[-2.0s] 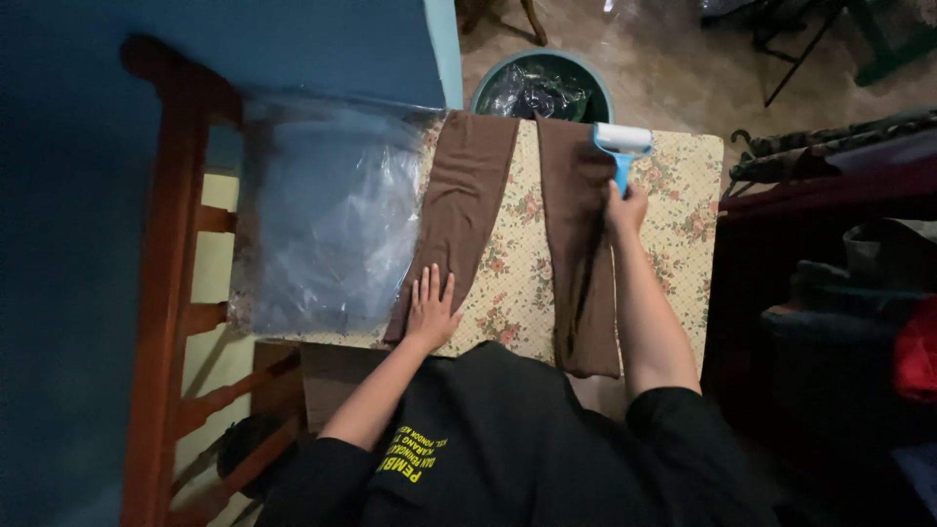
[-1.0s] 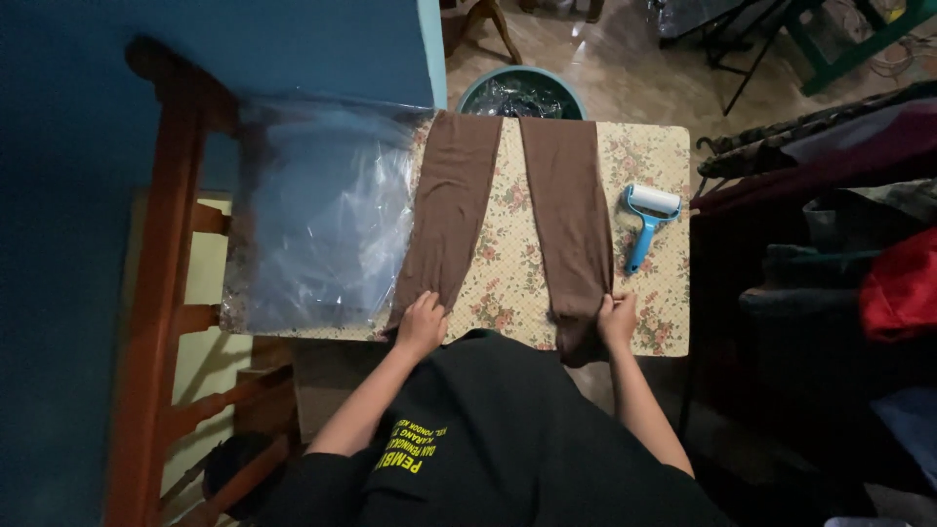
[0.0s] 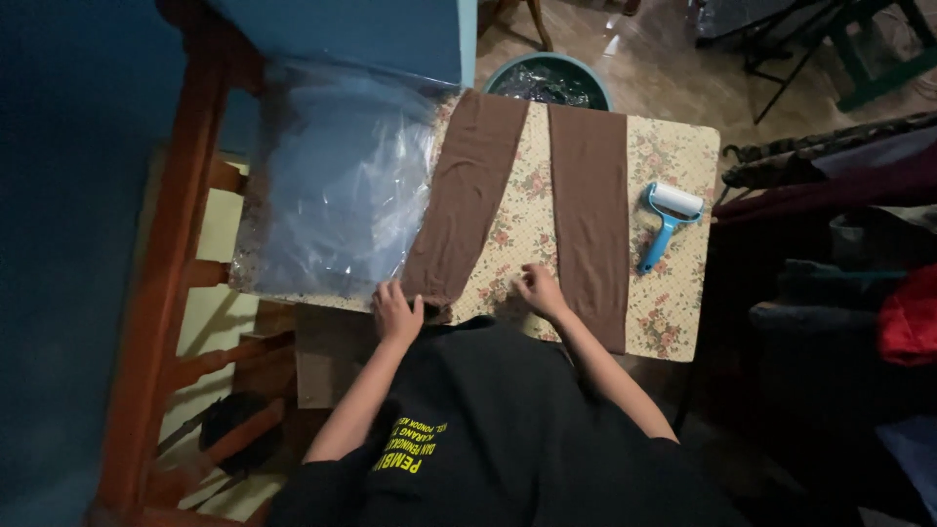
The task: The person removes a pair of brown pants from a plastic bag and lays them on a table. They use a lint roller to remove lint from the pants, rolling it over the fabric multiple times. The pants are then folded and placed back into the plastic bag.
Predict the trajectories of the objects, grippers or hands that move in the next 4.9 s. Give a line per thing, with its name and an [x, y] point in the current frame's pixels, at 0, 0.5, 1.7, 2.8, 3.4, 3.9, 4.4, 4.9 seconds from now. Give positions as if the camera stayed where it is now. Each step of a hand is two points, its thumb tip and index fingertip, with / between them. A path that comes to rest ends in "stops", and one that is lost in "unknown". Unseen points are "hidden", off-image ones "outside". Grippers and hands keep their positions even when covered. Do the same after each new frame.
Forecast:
blue and white lint roller: [669, 218] [669, 218] [669, 218] [669, 218] [598, 250] [579, 167] [589, 215] [605, 179]
left hand: [421, 300]/[404, 283] [411, 305]/[399, 294] [459, 268]/[455, 238] [546, 325]/[564, 308] [530, 330]/[552, 316] [531, 329]/[551, 315] [530, 330]/[550, 317] [537, 336]/[551, 320]
right hand: [513, 282]/[523, 269] [452, 285]/[459, 283] [542, 263]/[575, 236] [619, 265]/[633, 264] [592, 282]/[604, 274] [574, 194]/[584, 188] [587, 241]/[598, 227] [608, 204]/[610, 199]

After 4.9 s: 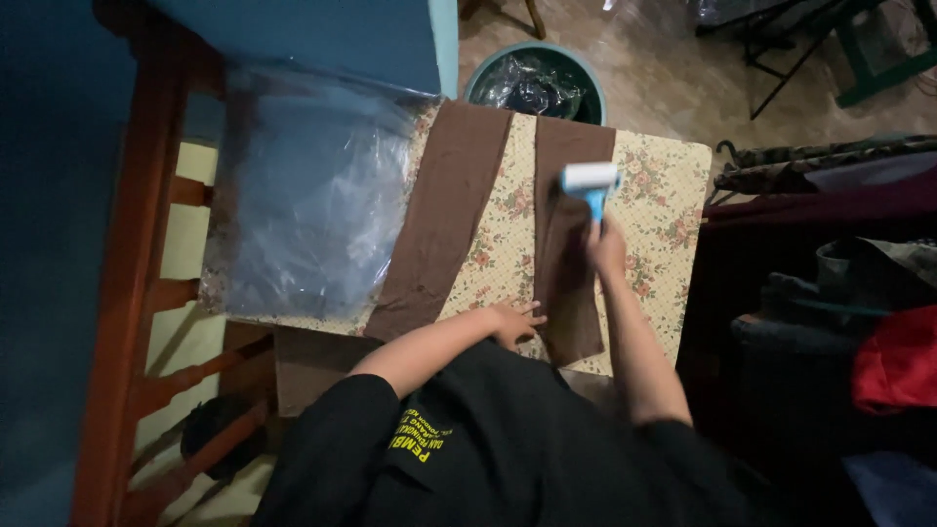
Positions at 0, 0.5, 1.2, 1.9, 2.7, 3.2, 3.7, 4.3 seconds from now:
brown pants: [447, 212] [447, 212] [447, 212] [447, 212] [447, 212] [450, 202] [455, 183] [458, 178]
blue and white lint roller: [593, 192] [604, 177] [477, 173] [450, 189] [547, 277] [546, 277] [536, 244] [535, 229]
left hand: [518, 353]/[533, 334] [445, 289]/[446, 263] [453, 309]/[452, 278] [452, 310]/[452, 277] [441, 309]/[442, 277] [437, 307]/[441, 278] [449, 259]/[451, 237] [446, 276]/[439, 242]
right hand: [595, 219]/[597, 212] [591, 202]/[602, 195] [465, 196]/[480, 198] [443, 205]/[452, 203] [547, 308]/[558, 293] [547, 305]/[560, 292] [540, 270]/[552, 258] [539, 257]/[550, 244]

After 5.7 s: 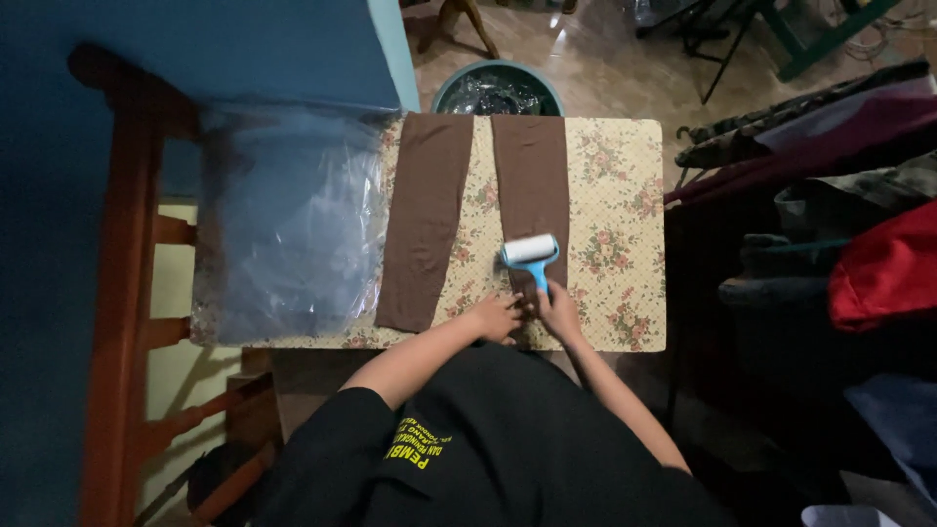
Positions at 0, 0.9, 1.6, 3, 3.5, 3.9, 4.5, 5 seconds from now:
blue and white lint roller: [534, 265] [554, 219] [532, 199] [425, 245] [422, 181] [427, 179] [438, 144] [598, 181]
left hand: [518, 343]/[520, 324] [519, 344]/[527, 324] [522, 333]/[521, 320] [408, 321]/[388, 287] [407, 322]/[412, 292] [409, 322]/[418, 300] [412, 319]/[415, 304] [429, 295]/[414, 276]
right hand: [538, 287]/[540, 279] [555, 243]/[559, 242] [531, 226]/[537, 220] [417, 271]/[427, 274] [411, 203]/[422, 213] [417, 199]/[427, 209] [438, 164]/[448, 165] [592, 203]/[596, 206]

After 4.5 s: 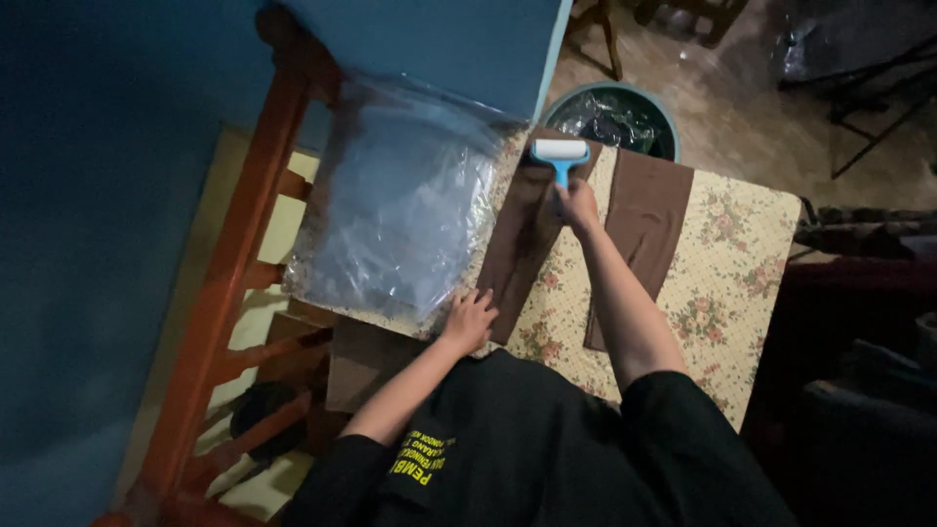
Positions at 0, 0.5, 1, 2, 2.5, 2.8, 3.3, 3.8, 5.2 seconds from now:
brown pants: [530, 231] [530, 231] [535, 228] [531, 236] [527, 239] [532, 233] [528, 241] [528, 243] [587, 214]
blue and white lint roller: [561, 164] [715, 243] [720, 262] stops
left hand: [488, 329]/[494, 315] [512, 311]/[501, 288] [501, 305]/[501, 300] [475, 344]/[473, 337] [504, 301]/[498, 271] [495, 299]/[500, 285] [474, 342]/[471, 337] [493, 286]/[490, 265] [478, 331]/[472, 327]
right hand: [555, 184]/[564, 186] [702, 264]/[704, 268] [650, 279]/[684, 271] [611, 362]/[622, 360] [624, 303]/[628, 281] [627, 308]/[628, 287] [603, 365]/[599, 356] [632, 312]/[647, 291] [619, 340]/[619, 320]

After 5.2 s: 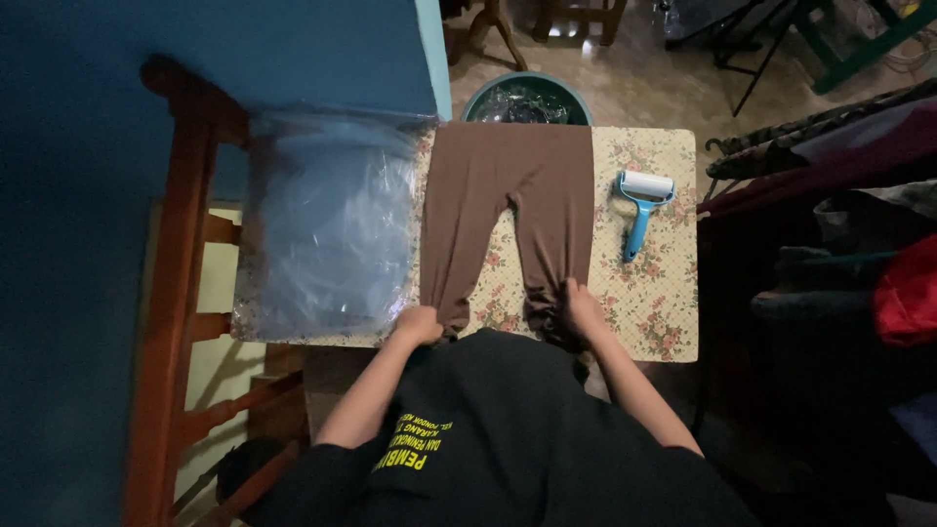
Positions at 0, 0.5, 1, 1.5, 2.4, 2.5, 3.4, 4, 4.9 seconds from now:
brown pants: [507, 187] [505, 201] [501, 218] [500, 226] [500, 259] [500, 257] [510, 275] [534, 270] [507, 218]
left hand: [437, 326]/[432, 324] [446, 276]/[436, 254] [439, 321]/[438, 316] [444, 281]/[436, 257] [444, 259]/[426, 240] [448, 249]/[426, 228] [490, 197]/[490, 201] [497, 235]/[500, 234] [480, 141]/[459, 125]
right hand: [572, 300]/[568, 281] [562, 276]/[568, 238] [572, 289]/[562, 270] [568, 272]/[570, 243] [560, 252]/[584, 227] [555, 236]/[584, 213] [476, 235]/[480, 193] [526, 242]/[541, 214] [556, 143]/[563, 132]

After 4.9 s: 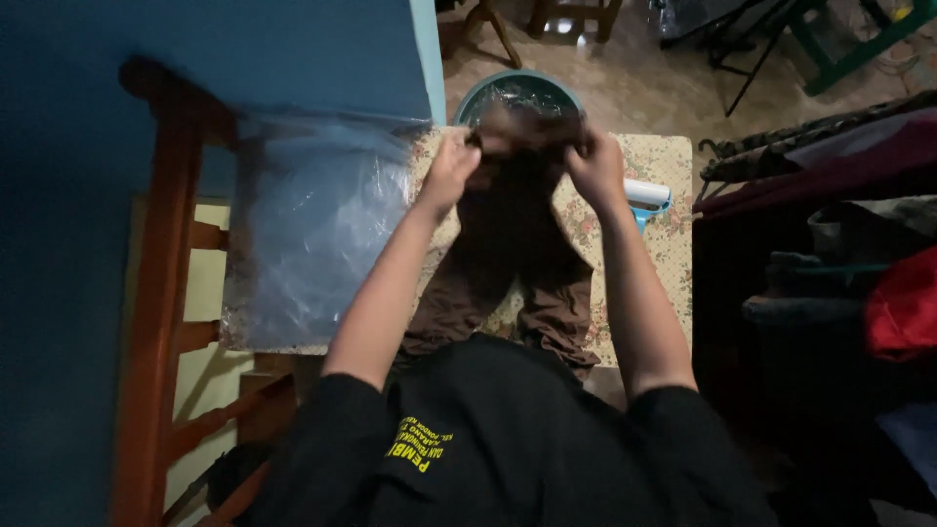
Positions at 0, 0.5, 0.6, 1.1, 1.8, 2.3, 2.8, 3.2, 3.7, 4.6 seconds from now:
brown pants: [508, 234] [493, 213] [494, 216] [489, 229] [476, 240] [476, 241] [478, 245] [477, 248] stops
left hand: [482, 157]/[460, 138] [463, 314]/[458, 287] [462, 324]/[457, 296] [474, 338]/[471, 309] [456, 284]/[460, 288] [454, 299]/[446, 282] [447, 291]/[450, 284] [461, 316]/[448, 299] [442, 322]/[433, 305] [403, 315]/[402, 298]
right hand: [559, 159]/[566, 148] [554, 281]/[583, 254] [558, 295]/[584, 275] [565, 284]/[572, 286] [457, 342]/[438, 304] [486, 328]/[488, 327] [492, 290]/[487, 291] [476, 284]/[485, 288] [466, 295]/[472, 293] [496, 267]/[491, 261]

